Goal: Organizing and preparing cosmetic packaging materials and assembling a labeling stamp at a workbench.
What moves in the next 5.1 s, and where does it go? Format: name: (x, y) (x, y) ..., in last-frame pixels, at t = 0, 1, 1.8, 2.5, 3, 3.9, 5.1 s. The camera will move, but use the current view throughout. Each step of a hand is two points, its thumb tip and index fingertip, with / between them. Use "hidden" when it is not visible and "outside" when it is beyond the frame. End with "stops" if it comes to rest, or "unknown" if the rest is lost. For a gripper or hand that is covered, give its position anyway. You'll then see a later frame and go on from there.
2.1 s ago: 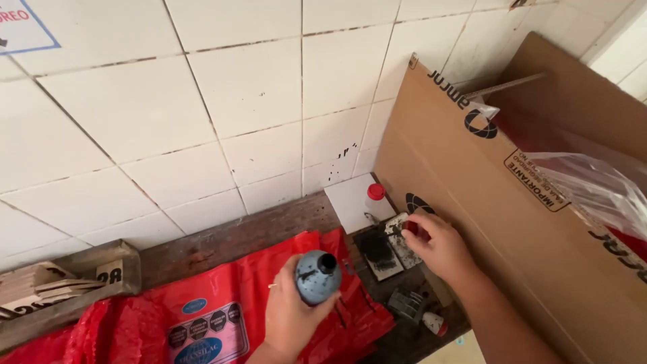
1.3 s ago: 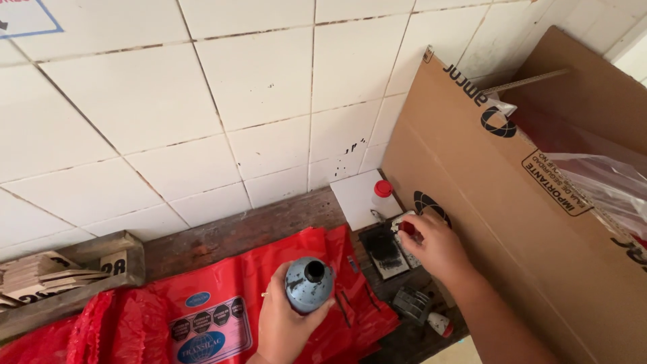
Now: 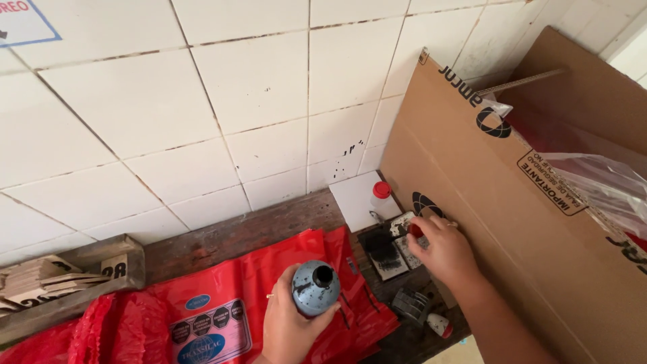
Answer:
blue ink bottle: (315, 289) (334, 287) (334, 292) (336, 308) (334, 297) (326, 193) (325, 200)
red ink bottle cap: (414, 231) (352, 287) (347, 286) (344, 300) (353, 293) (323, 181) hidden
metal date stamp with red and white handle: (420, 310) hidden hidden hidden hidden hidden (310, 291)
left hand: (337, 308)/(295, 267) (349, 315)/(317, 264) (347, 322)/(320, 267) (337, 354)/(341, 280) (343, 337)/(329, 272) (338, 214)/(307, 186) (273, 346)/(271, 313)
right hand: (412, 236)/(413, 220) (368, 285)/(349, 267) (354, 291)/(347, 273) (366, 304)/(340, 286) (364, 294)/(347, 282) (407, 266)/(406, 249) (308, 309)/(318, 260)

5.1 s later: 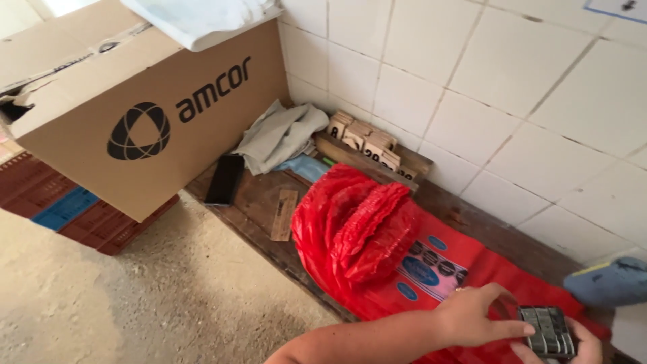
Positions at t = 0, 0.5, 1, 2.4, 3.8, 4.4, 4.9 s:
metal date stamp with red and white handle: (547, 332) (475, 295) (468, 297) (475, 301) (474, 321) (478, 322) (494, 314)
left hand: (531, 329)/(513, 307) (460, 287)/(463, 274) (453, 288)/(468, 273) (467, 299)/(477, 287) (473, 308)/(479, 297) (477, 309)/(482, 296) (473, 301)/(465, 292)
right hand: (514, 340)/(565, 320) (482, 311)/(491, 292) (465, 319)/(484, 301) (479, 323)/(492, 299) (483, 330)/(483, 336) (476, 347)/(489, 323) (509, 349)/(516, 331)

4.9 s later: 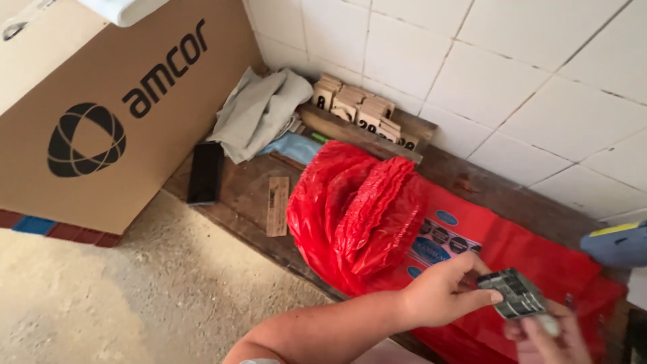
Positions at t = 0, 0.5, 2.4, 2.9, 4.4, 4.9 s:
metal date stamp with red and white handle: (516, 296) (563, 327) outside outside (609, 313) (524, 303)
stack of red plastic bags: (430, 243) (430, 243) (432, 251) (418, 253) stops
left hand: (497, 296)/(486, 284) (481, 323)/(485, 292) (446, 325)/(465, 302) (444, 326)/(464, 303) (465, 303)/(484, 297) (450, 307)/(465, 266)
right hand: (529, 324)/(535, 304) (580, 346)/(598, 335) outside outside outside/(630, 304) (559, 311)/(553, 300)

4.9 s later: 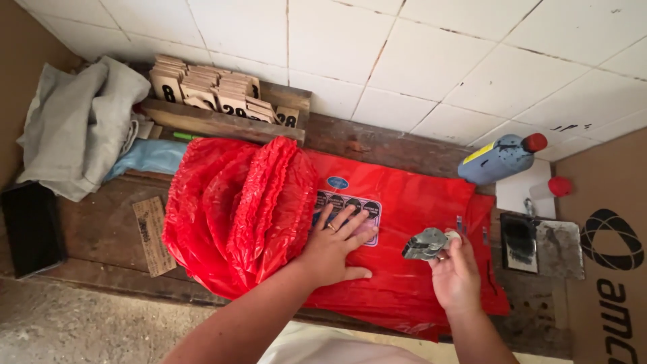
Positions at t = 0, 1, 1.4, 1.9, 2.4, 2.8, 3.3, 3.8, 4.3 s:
metal date stamp with red and white handle: (430, 245) (382, 248) (419, 238) (423, 238) (436, 247) (392, 264) (435, 252) (448, 268) (393, 281)
left hand: (371, 274)/(375, 229) (370, 277)/(374, 225) (371, 276)/(373, 223) (339, 284)/(348, 264) (351, 244)/(351, 233) (347, 235)/(346, 229) (339, 277)/(355, 257) (344, 264)/(343, 260) (350, 240)/(345, 239)
right hand: (456, 242)/(450, 234) (383, 259)/(399, 236) (448, 233)/(452, 224) (451, 231)/(447, 232) (465, 244)/(467, 232) (396, 276)/(412, 252) (459, 254)/(473, 233) (476, 268)/(487, 251) (396, 293)/(409, 271)

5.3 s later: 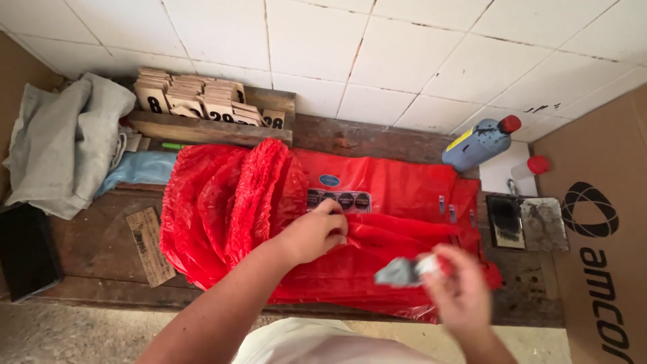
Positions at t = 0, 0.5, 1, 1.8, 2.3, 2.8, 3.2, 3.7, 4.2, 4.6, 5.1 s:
metal date stamp with red and white handle: (409, 271) (376, 241) (413, 232) (413, 236) (416, 241) (378, 252) (409, 226) (545, 208) (528, 202) (527, 201) (426, 273)
left hand: (345, 239)/(341, 238) (343, 237)/(340, 236) (344, 246)/(345, 239) (332, 257)/(347, 255) (342, 237)/(342, 239) (342, 229)/(340, 229) (332, 270)/(352, 248) (327, 270)/(335, 254) (329, 266)/(336, 257) (334, 261)/(336, 255) (344, 236)/(343, 236)
right hand: (428, 275)/(435, 251) (377, 248)/(387, 226) (438, 225)/(439, 210) (438, 229)/(433, 214) (443, 233)/(439, 219) (378, 261)/(390, 244) (421, 223)/(432, 201) (557, 212)/(576, 195) (533, 204)/(545, 189) (538, 200)/(554, 187) (445, 274)/(453, 248)

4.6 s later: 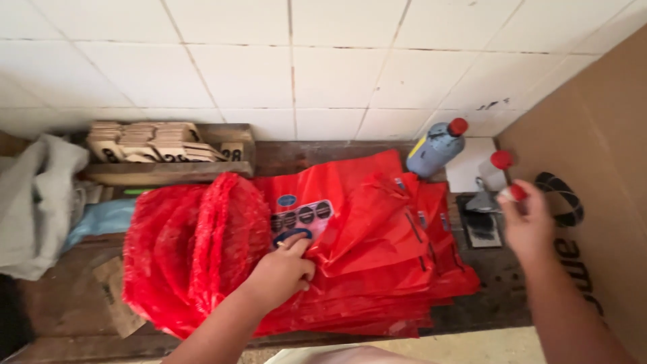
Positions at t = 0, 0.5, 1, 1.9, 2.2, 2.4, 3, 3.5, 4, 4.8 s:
metal date stamp with red and white handle: (493, 200) (389, 291) (349, 275) (359, 261) (361, 256) (362, 252) (379, 248) (390, 258) (351, 280) (365, 252)
stack of red plastic bags: (288, 248) (287, 254) (284, 253) (282, 254) (277, 255) (286, 253) (293, 247) (289, 249) stops
left hand: (305, 287)/(305, 281) (304, 263)/(303, 264) (298, 253)/(295, 256) (296, 254)/(295, 256) (302, 273)/(301, 266) (320, 325)/(340, 312) (316, 301)/(329, 277) (318, 275)/(320, 280) (311, 256)/(307, 258) (312, 293)/(319, 278)
right hand: (503, 197)/(517, 182) (407, 291)/(413, 263) (355, 286)/(363, 259) (375, 260)/(384, 236) (387, 241)/(376, 231) (387, 237)/(375, 226) (406, 239)/(400, 223) (417, 247)/(411, 231) (356, 290)/(363, 264) (381, 245)/(391, 222)

